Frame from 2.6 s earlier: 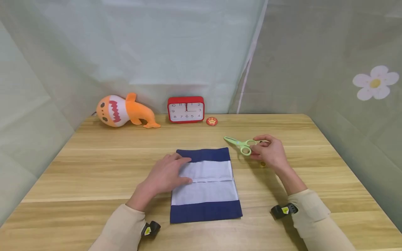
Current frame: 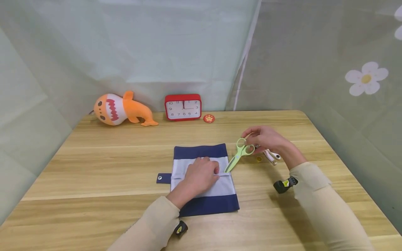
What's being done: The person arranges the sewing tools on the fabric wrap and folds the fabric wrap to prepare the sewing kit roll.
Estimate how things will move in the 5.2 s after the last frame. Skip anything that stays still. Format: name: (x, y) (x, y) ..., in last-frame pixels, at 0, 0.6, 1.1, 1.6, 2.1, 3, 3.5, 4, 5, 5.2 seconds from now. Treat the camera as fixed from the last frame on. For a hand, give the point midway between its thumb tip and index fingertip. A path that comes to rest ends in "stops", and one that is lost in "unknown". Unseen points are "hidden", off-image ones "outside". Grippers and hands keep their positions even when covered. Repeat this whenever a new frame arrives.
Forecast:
light green scissors: (238, 155) (231, 156) (226, 161) (223, 168) (222, 170) stops
left hand: (210, 177) (210, 177) (211, 176) (211, 176) (211, 176) (212, 175) (212, 175) (210, 176) (201, 176) (201, 176)
right hand: (237, 141) (227, 140) (218, 147) (214, 155) (215, 155) (219, 160) (219, 161) (218, 161) (227, 149) (239, 141)

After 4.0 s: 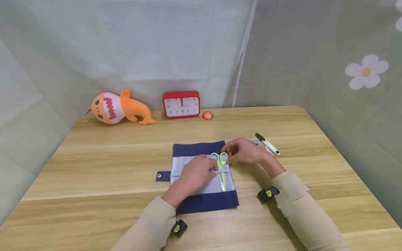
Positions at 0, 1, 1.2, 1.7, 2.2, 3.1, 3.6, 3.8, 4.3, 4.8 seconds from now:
black thread spool: (255, 142) (255, 142) (255, 142) (255, 142) (254, 142) (247, 138) (238, 138) (231, 138) (221, 143) (214, 155)
left hand: (209, 173) (200, 174) stops
right hand: (218, 158) (226, 146) (238, 138) (252, 140) (251, 143) (242, 139) (233, 137) (227, 137) (217, 142) (209, 155)

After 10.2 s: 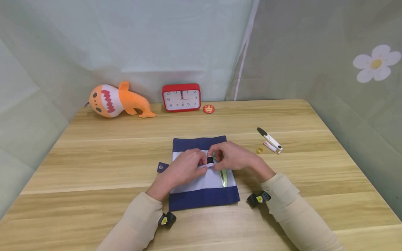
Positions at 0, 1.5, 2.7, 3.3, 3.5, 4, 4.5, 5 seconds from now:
left hand: (199, 168) (202, 167) (203, 169) (197, 169) (194, 171) stops
right hand: (204, 164) (206, 166) (207, 168) (209, 161) (221, 145) (268, 135) (270, 144) (271, 146)

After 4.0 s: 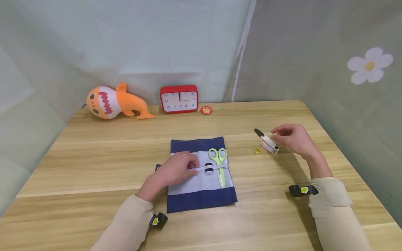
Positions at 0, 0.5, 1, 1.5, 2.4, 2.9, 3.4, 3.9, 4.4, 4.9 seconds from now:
white thread snips with black cap: (266, 139) (266, 139) (266, 139) (265, 139) (259, 136) (248, 136) (227, 141) (212, 148) (209, 152) (208, 153)
right hand: (265, 136) (267, 145) (268, 147) (269, 143) (266, 137) (256, 137) (233, 136) (215, 139) (211, 143) (207, 142)

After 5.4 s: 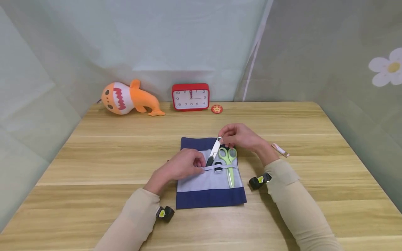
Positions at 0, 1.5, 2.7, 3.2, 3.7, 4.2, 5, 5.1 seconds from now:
white thread snips with black cap: (214, 151) (209, 161) (208, 170) stops
right hand: (213, 139) (204, 148) (204, 156) (204, 157) (204, 157) (213, 139) (270, 135) (275, 139)

